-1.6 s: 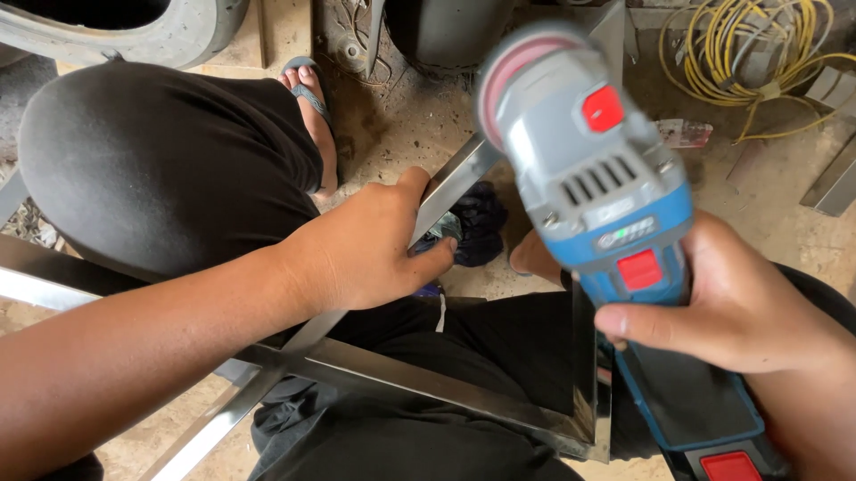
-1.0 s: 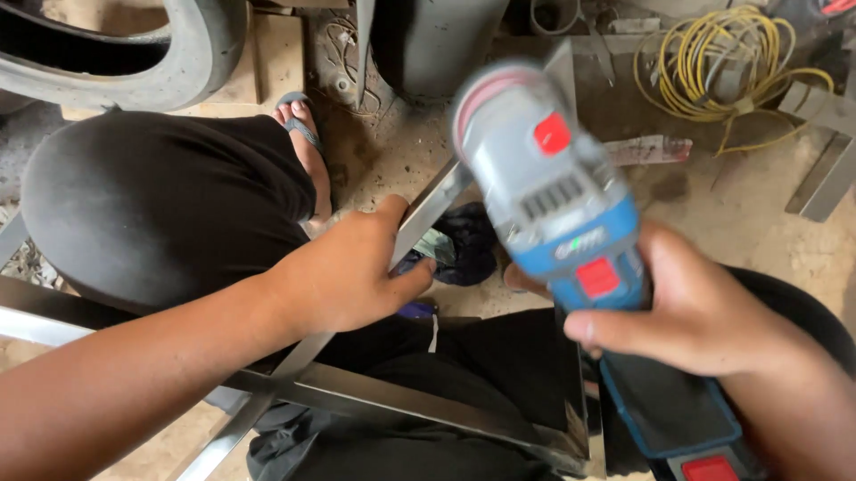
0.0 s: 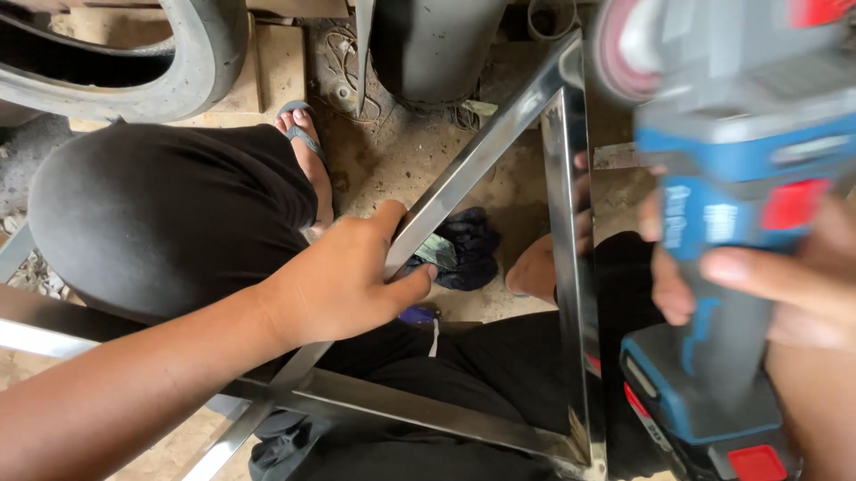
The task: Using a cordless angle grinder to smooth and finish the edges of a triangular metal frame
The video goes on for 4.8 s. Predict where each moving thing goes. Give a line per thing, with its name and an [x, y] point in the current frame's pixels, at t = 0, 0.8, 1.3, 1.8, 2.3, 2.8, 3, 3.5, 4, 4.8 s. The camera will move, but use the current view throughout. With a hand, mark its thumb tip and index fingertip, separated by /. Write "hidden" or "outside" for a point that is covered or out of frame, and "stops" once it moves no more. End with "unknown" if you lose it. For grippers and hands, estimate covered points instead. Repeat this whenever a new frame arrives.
blue and grey cordless angle grinder: [733, 207] [796, 214] [782, 209] [800, 188] [785, 153] [726, 117] [700, 109] [675, 90] [642, 94] [656, 73]
triangular steel tube frame: [408, 243] [403, 258] [341, 224] [344, 191] [363, 187] [381, 183] [387, 191] stops
left hand: [430, 270]/[393, 252] [414, 280]/[385, 270] [360, 239]/[341, 241] [352, 203]/[343, 196] [389, 195]/[358, 207] [408, 186]/[372, 201] [415, 191]/[375, 206] [418, 192]/[374, 207] [422, 191]/[377, 206] [420, 191]/[381, 202]
right hand: [714, 260]/[662, 184] [855, 219]/[824, 123] outside/[848, 117] outside/[844, 93] [722, 193]/[761, 143] [643, 154]/[694, 107] [616, 149]/[679, 86] [593, 130]/[680, 59] [573, 135]/[647, 63] [571, 103]/[637, 17]

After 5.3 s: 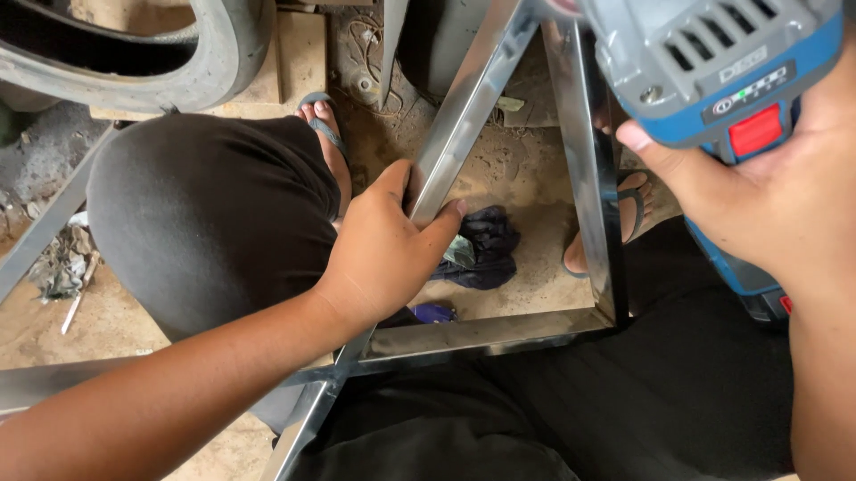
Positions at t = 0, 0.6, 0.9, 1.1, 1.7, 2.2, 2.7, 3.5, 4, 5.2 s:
blue and grey cordless angle grinder: [733, 100] [741, 87] [697, 124] [698, 127] [706, 127] [663, 143] [628, 166] [650, 136] [613, 176] [644, 144]
right hand: [631, 125]/[725, 26] [642, 107]/[732, 25] [609, 163]/[687, 82] [609, 162]/[689, 75] [617, 160]/[699, 74] [590, 181]/[677, 104] [570, 207]/[652, 130] [583, 178]/[672, 99] [568, 214]/[649, 112] [580, 187]/[665, 103]

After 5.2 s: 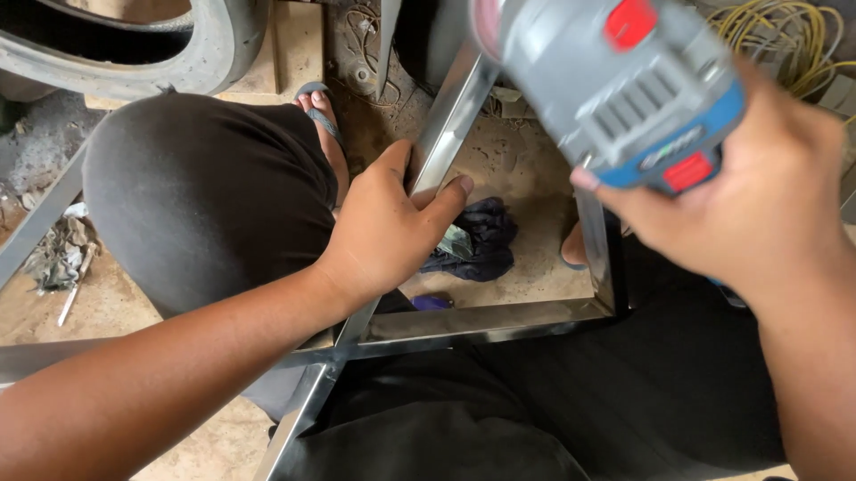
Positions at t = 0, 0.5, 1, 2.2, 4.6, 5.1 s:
blue and grey cordless angle grinder: [649, 123] [621, 171] [643, 148] [625, 181] hidden hidden
triangular steel tube frame: [425, 182] [427, 183] [427, 184] [430, 180] [403, 200] [394, 202]
left hand: [464, 179]/[417, 196] [467, 179]/[414, 199] [466, 177]/[416, 196] [468, 179]/[417, 198] [413, 228]/[426, 220] [415, 249]/[422, 235]
right hand: [584, 168]/[670, 80] [565, 211]/[644, 108] [581, 187]/[663, 100] [568, 212]/[656, 111] unknown

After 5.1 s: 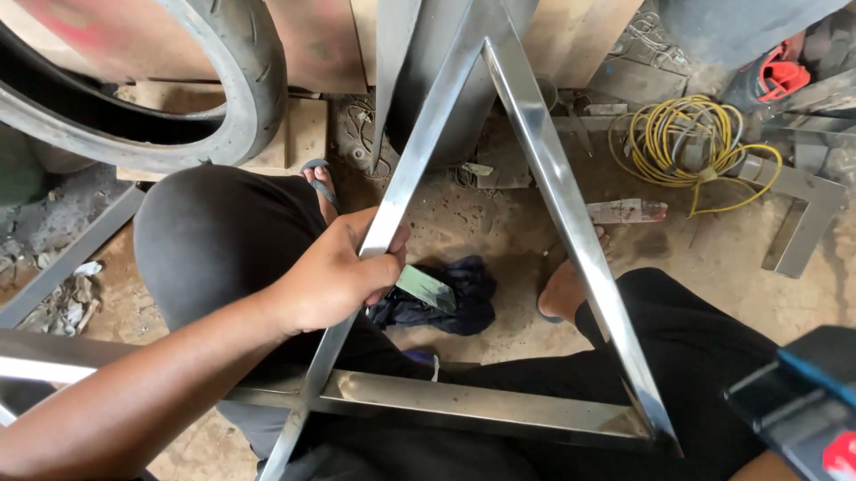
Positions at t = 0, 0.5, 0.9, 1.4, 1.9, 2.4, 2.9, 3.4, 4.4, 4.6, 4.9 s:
blue and grey cordless angle grinder: hidden hidden [697, 259] [656, 223] [728, 259] [704, 252] [660, 254] [652, 254] [644, 253] [638, 261] [652, 247]
triangular steel tube frame: [379, 238] [416, 271] [418, 272] [423, 266] [437, 261] [467, 255] [451, 251] [456, 258] stops
left hand: [395, 275]/[399, 263] [424, 292]/[415, 295] [433, 284]/[421, 295] [437, 283]/[436, 283] [438, 282]/[428, 283] [480, 273]/[459, 272] [465, 269]/[452, 271] [474, 274]/[458, 276] stops

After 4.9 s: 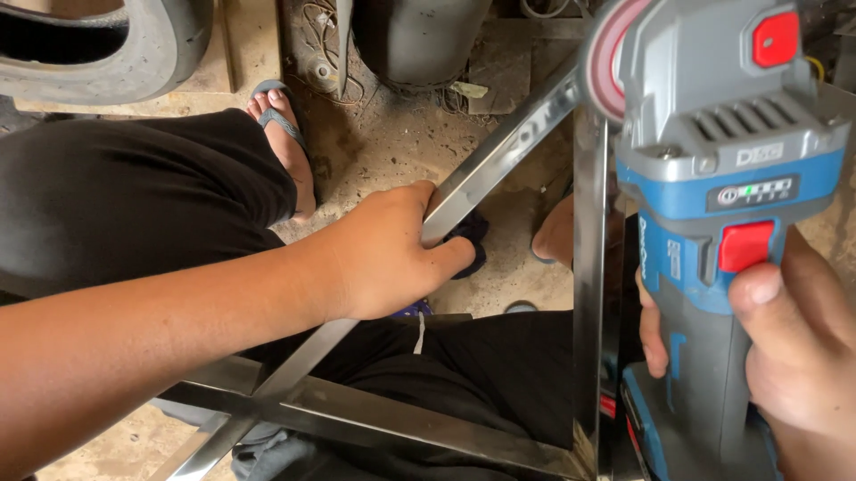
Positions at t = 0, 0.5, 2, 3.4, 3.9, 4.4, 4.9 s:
blue and grey cordless angle grinder: [713, 230] [692, 249] [647, 285] [672, 264] [663, 267] [641, 275] [726, 221]
right hand: [750, 269]/[656, 279] [722, 289]/[642, 296] [666, 338]/[602, 306] [700, 312]/[617, 306] [689, 315]/[614, 303] [675, 332]/[604, 310] [778, 260]/[660, 269]

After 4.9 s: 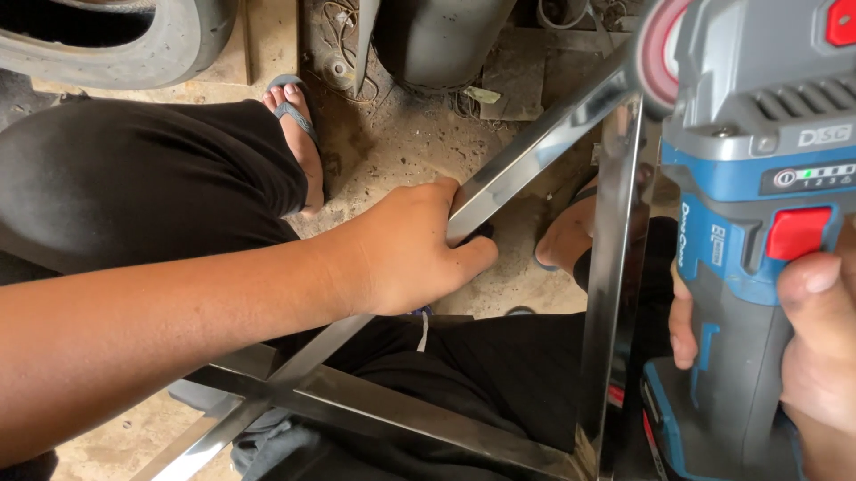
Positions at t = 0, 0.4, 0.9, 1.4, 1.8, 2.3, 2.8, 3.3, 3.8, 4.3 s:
blue and grey cordless angle grinder: [749, 227] [727, 254] [728, 257] [726, 249] [731, 243] [714, 239] [708, 249] [733, 229] [748, 212] [780, 216]
right hand: [804, 263]/[677, 274] [766, 298]/[675, 374] [770, 301]/[667, 337] [767, 293]/[679, 296] [764, 290]/[684, 269] [741, 281]/[670, 270] [741, 292]/[664, 289] [777, 258]/[691, 256] [804, 226]/[693, 228] outside/[715, 212]

